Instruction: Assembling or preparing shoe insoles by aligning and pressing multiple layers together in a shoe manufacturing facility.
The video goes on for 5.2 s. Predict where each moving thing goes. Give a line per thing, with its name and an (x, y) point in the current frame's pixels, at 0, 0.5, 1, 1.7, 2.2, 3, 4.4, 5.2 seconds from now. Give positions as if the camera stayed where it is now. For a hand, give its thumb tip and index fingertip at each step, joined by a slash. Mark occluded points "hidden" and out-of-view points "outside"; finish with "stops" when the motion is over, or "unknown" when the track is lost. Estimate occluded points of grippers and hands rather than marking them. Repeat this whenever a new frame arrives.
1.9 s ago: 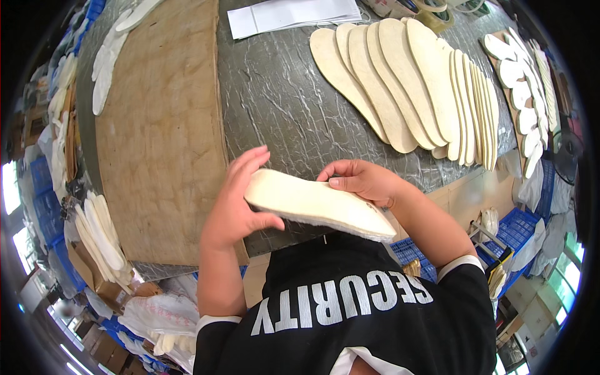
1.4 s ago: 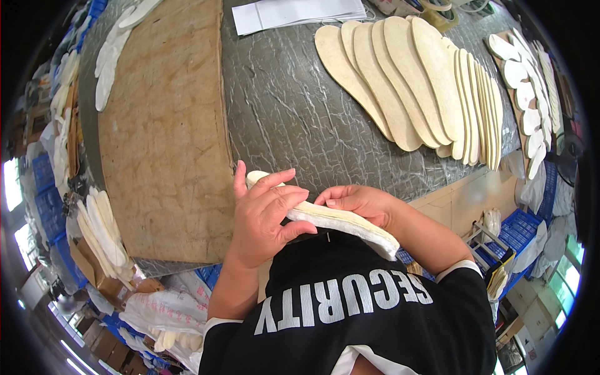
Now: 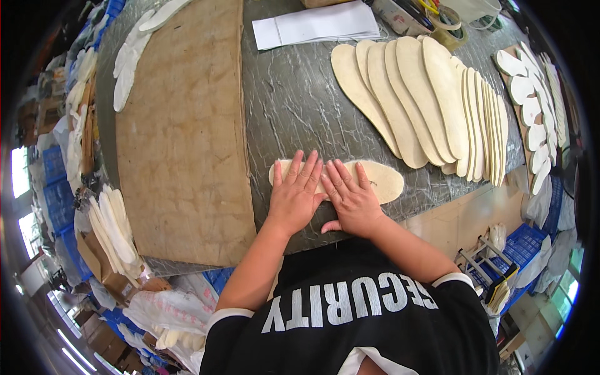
beige insole with white fleece layer: (336, 181) (337, 183) (111, 223) stops
white fleece insole: (127, 73) (127, 73) (127, 73) (136, 74) (150, 84) (335, 189) (339, 168) (313, 166)
beige felt insole: (447, 97) (447, 97) (447, 97) (447, 97) (447, 97) (449, 98) (333, 191) (327, 190)
left hand: (323, 197)/(320, 163) (320, 201)/(311, 171) (113, 252)/(102, 250) (126, 109)/(132, 110) (161, 123)/(167, 116) (369, 175)/(373, 166) (306, 226)/(322, 183) (301, 220)/(322, 177)
right hand: (321, 231)/(324, 175) (348, 204)/(361, 155) (357, 193)/(364, 164) (357, 195)/(362, 176) (354, 201)/(361, 182) (452, 157)/(461, 147) (370, 211)/(365, 192) (368, 209)/(361, 191)

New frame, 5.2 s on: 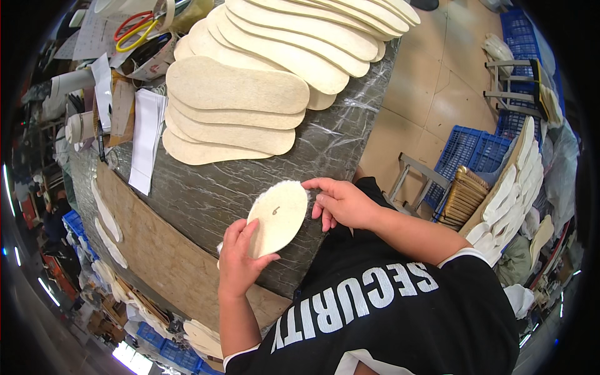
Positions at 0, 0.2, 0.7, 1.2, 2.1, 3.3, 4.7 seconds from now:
white fleece insole: (239, 226) (234, 231) (222, 246) (250, 234) (252, 229) (239, 235) (243, 229)
beige felt insole: (274, 221) (274, 221) (268, 230) (259, 243) (250, 241) (246, 243) (252, 243)
left hand: (276, 260)/(254, 222) (276, 258)/(255, 221) (284, 260)/(260, 218) (246, 258)/(243, 250) (251, 247)/(247, 243) (238, 249)/(240, 247) (251, 249)/(242, 246)
right hand: (318, 200)/(302, 189) (318, 200)/(302, 189) (302, 240)/(262, 205) (307, 254)/(257, 233) (299, 255)/(251, 220) (249, 237)/(245, 233) (247, 232)/(250, 224)

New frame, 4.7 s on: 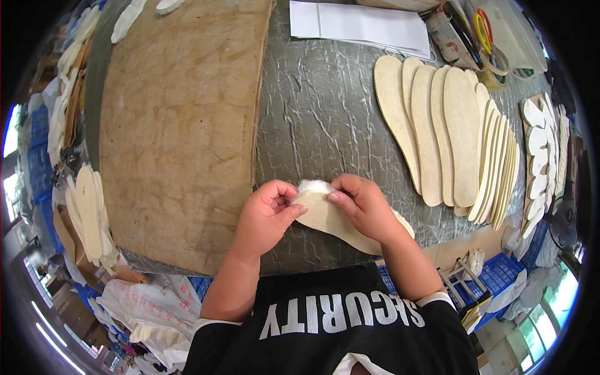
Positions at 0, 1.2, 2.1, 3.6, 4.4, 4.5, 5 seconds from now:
white fleece insole: (315, 187) (335, 230) (86, 244) hidden hidden hidden hidden
beige felt insole: (345, 221) (343, 226) (79, 238) hidden hidden hidden hidden
large brown board: (180, 131) (180, 131) (180, 131) (162, 349) outside outside (546, 263)
left hand: (302, 210)/(296, 198) (307, 233)/(316, 214) (85, 278)/(74, 267) outside outside/(146, 347) (152, 370)/(153, 338) (508, 278)/(514, 228)
right hand: (327, 198)/(329, 193) (350, 234)/(350, 221) (302, 221)/(290, 200) (255, 293)/(202, 285) outside outside (487, 366)/(503, 358)

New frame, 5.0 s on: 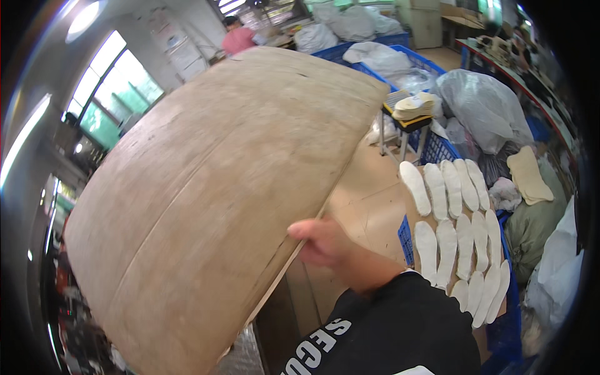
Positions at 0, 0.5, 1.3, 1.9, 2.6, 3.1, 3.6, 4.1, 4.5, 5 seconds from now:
large brown board: (216, 192) (357, 52) (347, 126) stops
cardboard sheet with white insoles: (211, 188) (211, 188) (215, 186) (216, 189) (248, 196) (229, 227) (181, 300) outside hidden hidden
left hand: (175, 374)/(176, 361) (224, 289)/(229, 285) (250, 243)/(253, 242) (196, 245)/(200, 241) (279, 290)/(285, 284) (198, 297)/(198, 283) (206, 366)/(189, 356) outside unknown
right hand: (296, 231)/(270, 205) (401, 54)/(395, 62) (260, 209)/(262, 202) (264, 182)/(269, 175) (295, 211)/(287, 205) (333, 215)/(315, 204) (241, 205)/(219, 228) outside outside outside

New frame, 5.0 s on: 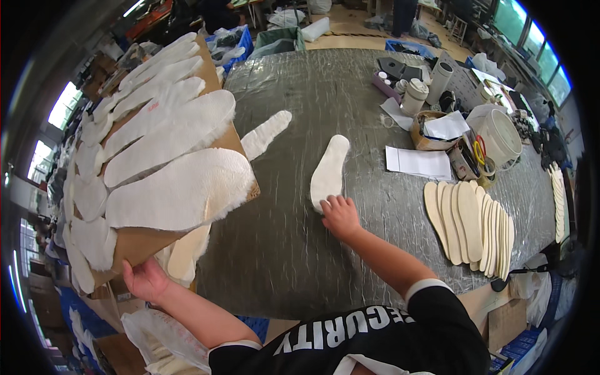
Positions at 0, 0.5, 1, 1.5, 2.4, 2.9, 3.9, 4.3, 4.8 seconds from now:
white fleece insole: (329, 173) (379, 262) (383, 267) (389, 273) (389, 273) (393, 275) (416, 272) stops
white fleece insole: (264, 135) (264, 135) (266, 135) (301, 231) (369, 301) (375, 303) (325, 290) (357, 295) (357, 295)
cardboard sheet with white insoles: (150, 155) (152, 155) (160, 158) (224, 136) (334, 155) stops
left hand: (121, 263)/(114, 246) (122, 262)/(117, 246) (119, 278)/(117, 263) (194, 231)/(188, 210) (331, 283)/(329, 276) (338, 296)/(341, 290) (290, 275)/(290, 265) (443, 276)/(454, 261) (454, 231)/(455, 232)
right hand: (326, 213)/(326, 211) (414, 293)/(407, 283) (260, 181)/(257, 178) (321, 229)/(314, 223) (409, 292)/(414, 285) (405, 295)/(405, 290) (464, 252)/(475, 238) (469, 233)/(474, 226) (466, 237)/(467, 229)

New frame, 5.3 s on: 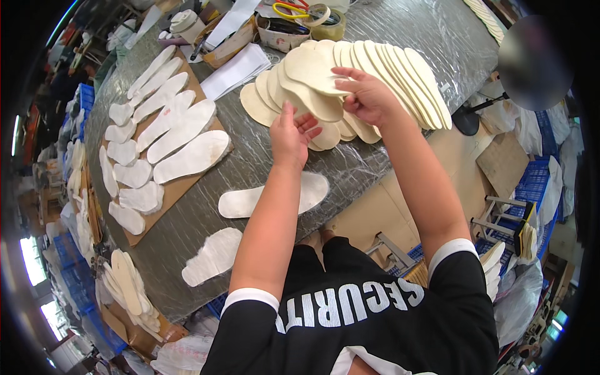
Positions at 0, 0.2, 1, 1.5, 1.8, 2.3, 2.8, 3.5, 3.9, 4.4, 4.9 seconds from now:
white fleece insole: (258, 200) (258, 200) (258, 200) (258, 200) (258, 200) (258, 200) (258, 200) (258, 200) (258, 200) (259, 183) (259, 178)
beige felt insole: (317, 71) (316, 67) (306, 107) stops
beige felt insole: (311, 98) (310, 101) (232, 196) (265, 205) (285, 201) (283, 199) (285, 201) (288, 200) (297, 195) (276, 205) (275, 201)
left hand: (299, 115)/(299, 112) (311, 119)/(303, 113) (192, 209)/(226, 150) (248, 239)/(249, 203) (264, 231)/(273, 198) (264, 226)/(271, 195) (266, 230)/(275, 195) (273, 230)/(279, 195) (277, 231)/(284, 195) (235, 220)/(232, 206) (243, 204)/(237, 203)
right hand: (336, 81)/(332, 73) (341, 77)/(336, 71) (275, 244)/(270, 240) (327, 214)/(324, 199) (322, 214)/(313, 199) (318, 212)/(310, 198) (318, 212)/(308, 198) (319, 214)/(310, 198) (307, 223)/(323, 181) (304, 237)/(300, 188) (306, 236)/(304, 182)

